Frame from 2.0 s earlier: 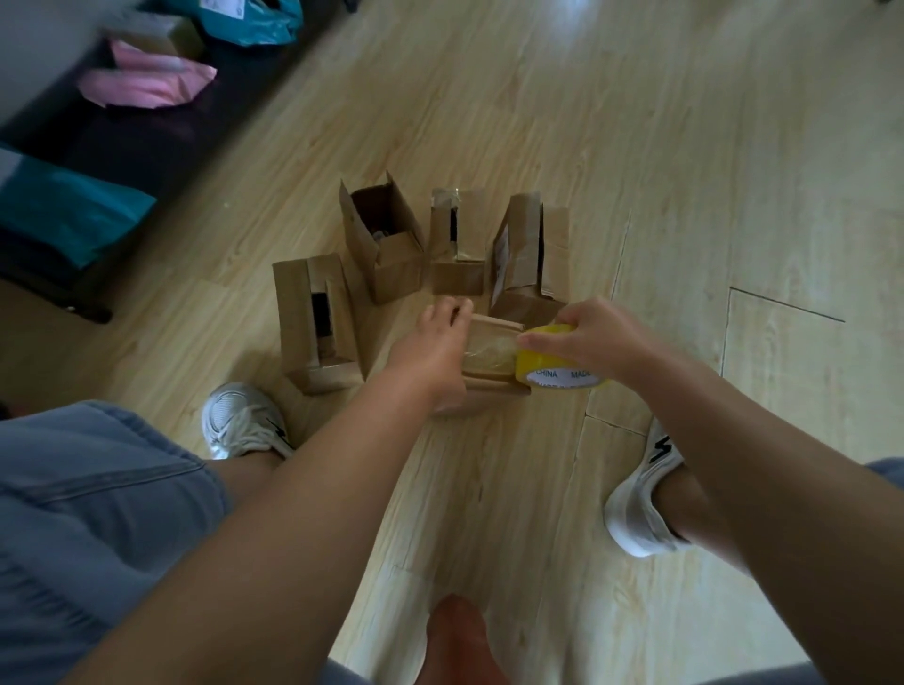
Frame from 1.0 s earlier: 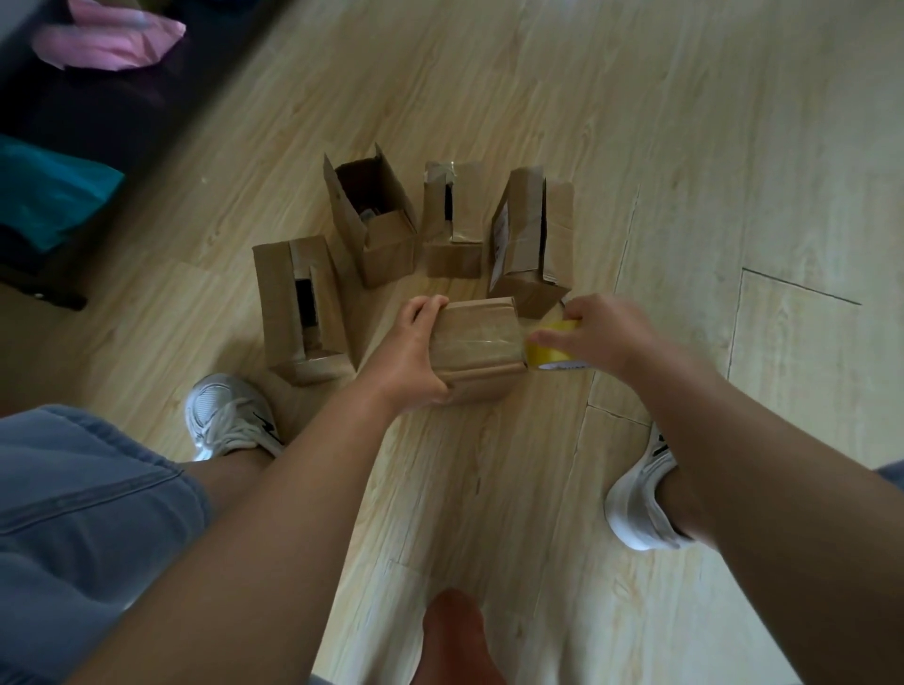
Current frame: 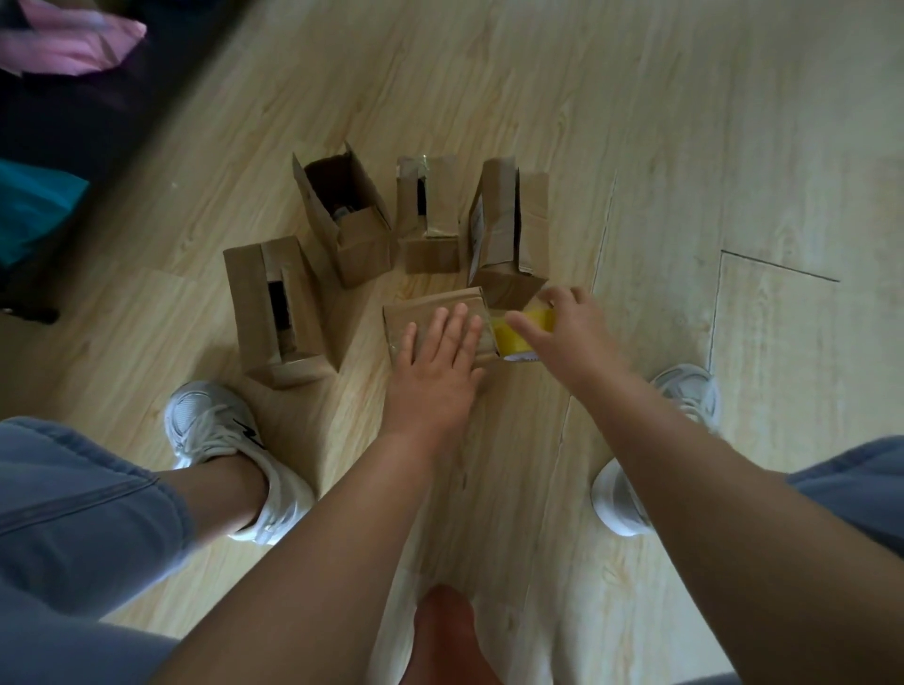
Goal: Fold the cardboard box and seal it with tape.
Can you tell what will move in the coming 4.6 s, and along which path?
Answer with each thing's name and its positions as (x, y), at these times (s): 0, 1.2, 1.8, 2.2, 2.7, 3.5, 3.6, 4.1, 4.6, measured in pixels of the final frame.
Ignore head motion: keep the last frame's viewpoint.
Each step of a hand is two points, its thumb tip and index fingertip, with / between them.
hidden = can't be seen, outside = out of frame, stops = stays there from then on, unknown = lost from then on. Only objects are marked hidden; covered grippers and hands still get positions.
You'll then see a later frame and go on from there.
small closed cardboard box: (438, 325) (443, 330) (445, 325) (445, 326) (444, 323) (429, 348) stops
yellow tape roll: (523, 332) (513, 304) stops
black-handled scissors: hidden (569, 317) (567, 313) (569, 313) (564, 334) (551, 340) (554, 357) (551, 386) (521, 364)
left hand: (479, 361)/(473, 309) (475, 337)/(453, 298) (473, 337)/(453, 294) (473, 336)/(453, 293) (477, 331)/(455, 291) (462, 362)/(423, 280) stops
right hand: (509, 310)/(539, 292) (582, 303)/(580, 295) (563, 327)/(567, 328) (549, 339)/(569, 338) (557, 343)/(569, 353) (532, 354)/(542, 380) (541, 350)/(556, 395) (533, 365)/(562, 415) (501, 353)/(524, 391)

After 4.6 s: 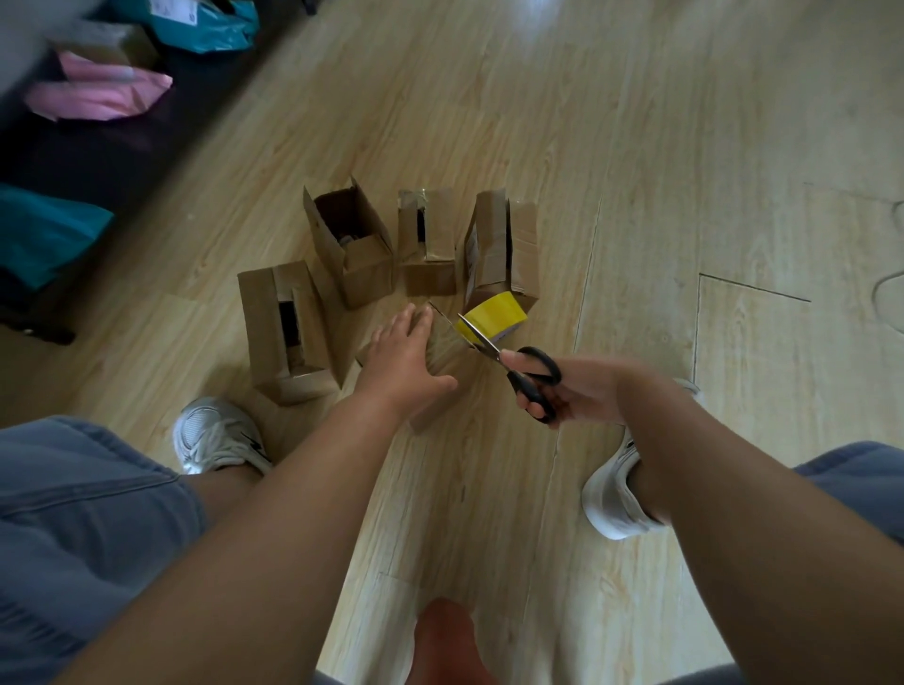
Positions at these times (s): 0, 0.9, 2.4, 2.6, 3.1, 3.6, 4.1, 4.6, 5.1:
yellow tape roll: (492, 319) (496, 307) (511, 308) (511, 314) (532, 311) (535, 303) (532, 310) (533, 311) (526, 315)
black-handled scissors: (513, 367) (514, 358) (536, 392) stops
left hand: (457, 375)/(425, 299) (479, 306)/(479, 307) (508, 296)/(509, 295) (511, 296)/(516, 298) (500, 287)/(490, 258) (504, 294)/(491, 284) (485, 293)/(488, 298) (488, 294)/(490, 278) (485, 278)/(489, 281)
right hand: (495, 360)/(517, 397) (497, 372)/(519, 396) (555, 402)/(553, 408) (544, 353)/(575, 296) (536, 346)/(549, 299) (531, 338)/(554, 296) (528, 343)/(546, 302) (525, 343)/(538, 306) (523, 345)/(533, 307)

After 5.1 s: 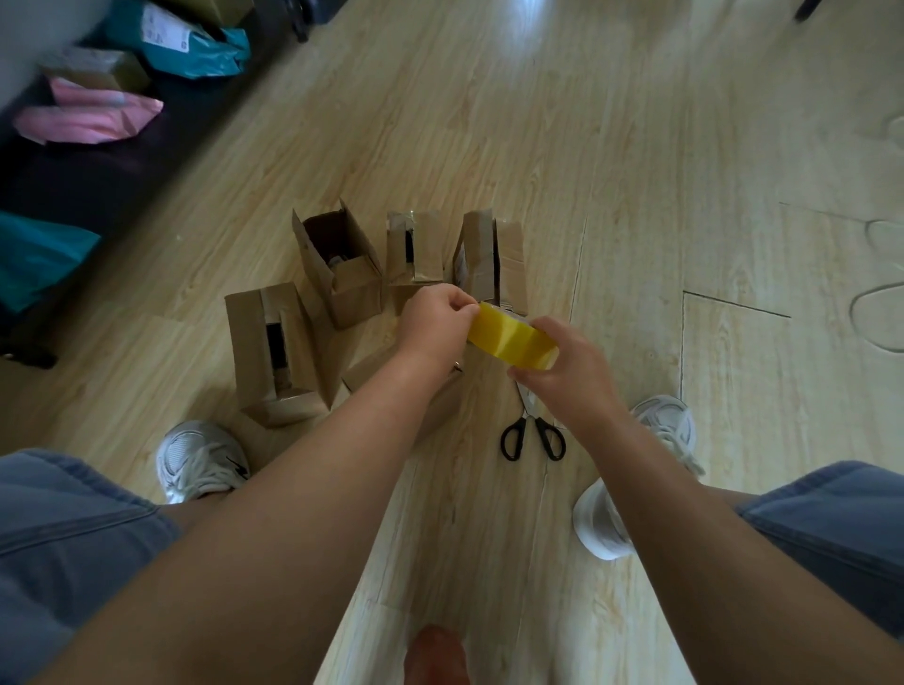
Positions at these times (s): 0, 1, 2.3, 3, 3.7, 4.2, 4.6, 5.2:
small closed cardboard box: (401, 384) (401, 384) (401, 384) (401, 384) (401, 384) (401, 384) (418, 376) (404, 378)
yellow tape roll: (511, 338) (551, 345) (517, 341) (526, 350) (534, 382) (539, 387) (543, 394) (543, 394)
left hand: (472, 300)/(476, 302) (463, 300)/(472, 297) (493, 312)/(495, 316) (488, 307)/(501, 332) (431, 309)/(442, 303) (419, 321)/(432, 309) (402, 359)/(404, 331) (407, 370)/(403, 340)
right hand: (511, 365)/(519, 328) (528, 365)/(552, 352) (502, 374)/(515, 344) (510, 382)/(525, 349) (535, 389)/(530, 390) (542, 410)/(533, 421) (461, 341)/(456, 335) (446, 359)/(453, 361)

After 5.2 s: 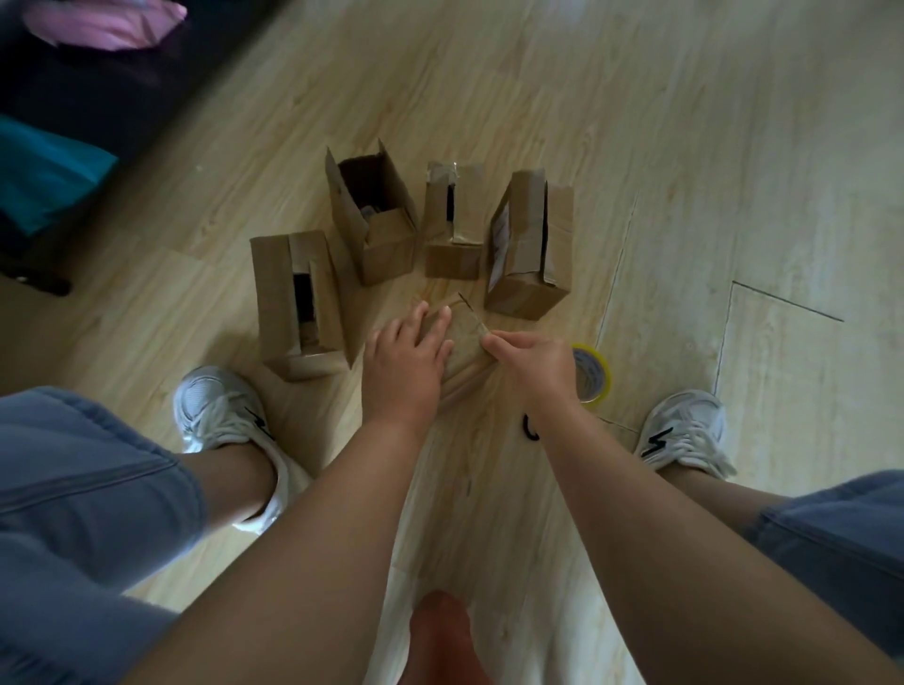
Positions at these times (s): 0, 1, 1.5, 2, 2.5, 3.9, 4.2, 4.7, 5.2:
small closed cardboard box: (452, 353) (459, 352) (484, 377) (462, 374) (472, 352) (442, 352) (443, 351) (453, 346) (466, 347)
left hand: (443, 339)/(439, 306) (403, 357)/(407, 328) (456, 324)/(429, 325) (437, 319)/(429, 334) (455, 342)/(454, 343) (426, 391)/(427, 347) (422, 396)/(430, 346) (446, 390)/(439, 340) (447, 370)/(456, 348)
right hand: (485, 332)/(491, 334) (520, 334)/(514, 333) (561, 302)/(551, 310) (472, 341)/(508, 310) (515, 300)/(508, 310) (480, 396)/(459, 339) (474, 393)/(460, 338) (511, 375)/(501, 332) (586, 407)/(575, 411)

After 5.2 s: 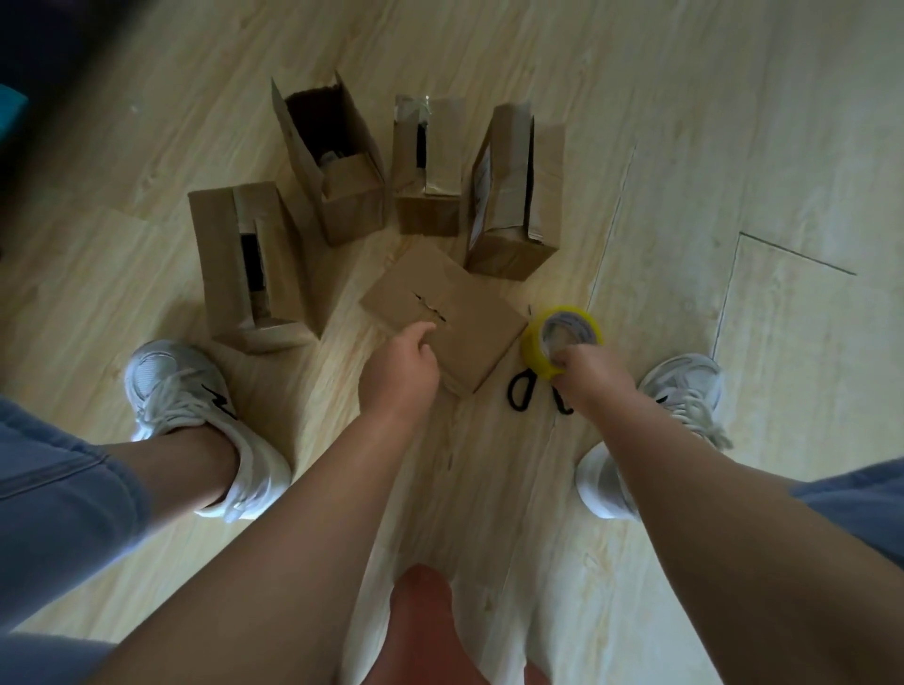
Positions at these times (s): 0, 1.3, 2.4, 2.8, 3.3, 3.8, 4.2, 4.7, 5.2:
yellow tape roll: (562, 340) (421, 382) (475, 414) (510, 412) (482, 345) (468, 324) (469, 320) (477, 328) (496, 338)
left hand: (420, 343)/(431, 317) (404, 270)/(409, 275) (379, 260)/(381, 254) (359, 241)/(363, 235) (373, 252)/(374, 251) (377, 265)/(376, 264) (369, 272)/(357, 266) (395, 272)/(397, 261) (398, 279)/(395, 276)
right hand: (575, 377)/(564, 381) (515, 330)/(482, 326) (453, 331)/(496, 366) (481, 325)/(521, 357) (480, 308)/(514, 345) (469, 300)/(506, 327) (470, 299)/(503, 322) (466, 301)/(503, 331) (495, 310)/(542, 348)

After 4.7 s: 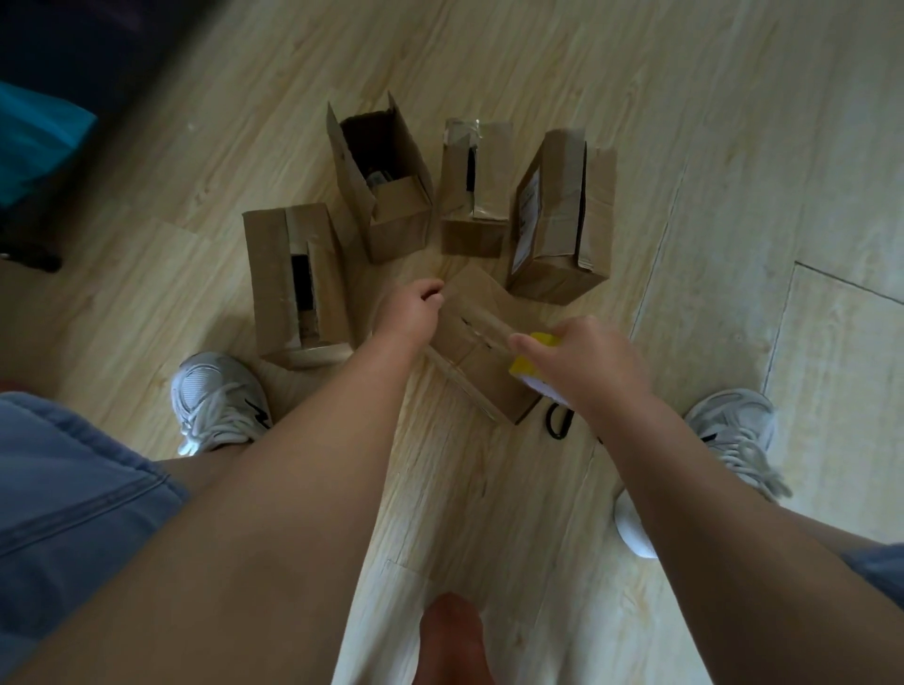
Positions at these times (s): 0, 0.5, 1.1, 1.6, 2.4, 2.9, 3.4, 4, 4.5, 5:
small closed cardboard box: (482, 340) (482, 340) (482, 340) (507, 347) (496, 347) (493, 347) (495, 341) (487, 336) (470, 332) (533, 339)
yellow tape roll: (538, 367) (557, 379) (577, 407) (570, 405) (566, 407) (564, 406) (570, 412) (575, 414) (579, 397) (612, 346)
left hand: (438, 293)/(440, 281) (441, 300)/(436, 295) (441, 300)/(438, 298) (448, 312)/(440, 278) (497, 379)/(492, 329) (508, 395)/(513, 343) (506, 408)/(543, 353) (521, 406)/(583, 340) (506, 405)/(565, 307) (548, 415)/(552, 255)
right hand: (514, 328)/(549, 360) (545, 341)/(594, 383) (560, 378)/(600, 416) (558, 381)/(598, 416) (556, 382)/(592, 416) (550, 382)/(587, 415) (549, 405)/(571, 422) (559, 424)/(580, 434) (567, 394)/(588, 410) (602, 305)/(615, 329)

